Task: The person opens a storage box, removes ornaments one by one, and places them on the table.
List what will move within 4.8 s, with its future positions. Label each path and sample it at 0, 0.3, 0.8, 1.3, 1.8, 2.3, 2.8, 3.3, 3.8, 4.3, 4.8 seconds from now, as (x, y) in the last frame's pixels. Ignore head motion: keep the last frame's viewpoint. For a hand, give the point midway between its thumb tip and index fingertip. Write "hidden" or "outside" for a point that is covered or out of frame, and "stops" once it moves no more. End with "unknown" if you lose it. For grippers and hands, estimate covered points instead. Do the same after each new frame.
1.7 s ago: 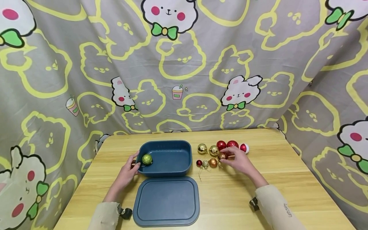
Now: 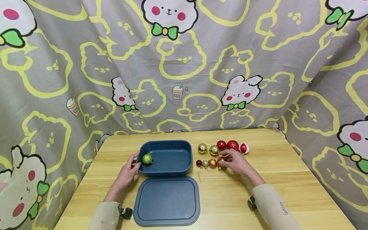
green glitter ball ornament: (147, 159) (147, 159) (147, 159) (147, 159) (147, 159) (147, 159) (147, 159) (147, 159) (147, 163) (148, 168) (148, 168)
right hand: (220, 159) (221, 159) (222, 155) (213, 148) (191, 146) (165, 151) (150, 158) (150, 159) (147, 165) (145, 170) (146, 170)

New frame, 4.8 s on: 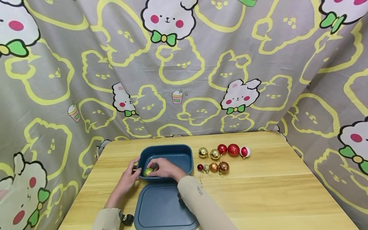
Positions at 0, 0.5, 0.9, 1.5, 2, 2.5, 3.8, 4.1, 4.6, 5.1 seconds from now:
green glitter ball ornament: (149, 172) (150, 170) (152, 167) (159, 163) (169, 159) (179, 157) (197, 153) (203, 153) (212, 153) (223, 154)
right hand: (146, 174) (147, 171) (148, 167) (156, 164) (167, 160) (177, 157) (196, 154) (203, 153) (213, 153) (223, 154)

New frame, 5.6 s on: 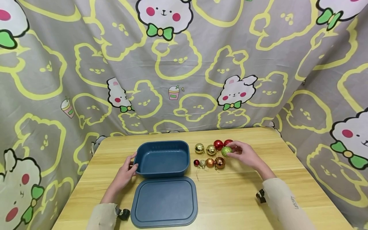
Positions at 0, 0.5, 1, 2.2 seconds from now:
green glitter ball ornament: (227, 151) (230, 155) (230, 158) (230, 161)
right hand: (228, 152) (231, 155) (231, 158) (231, 160)

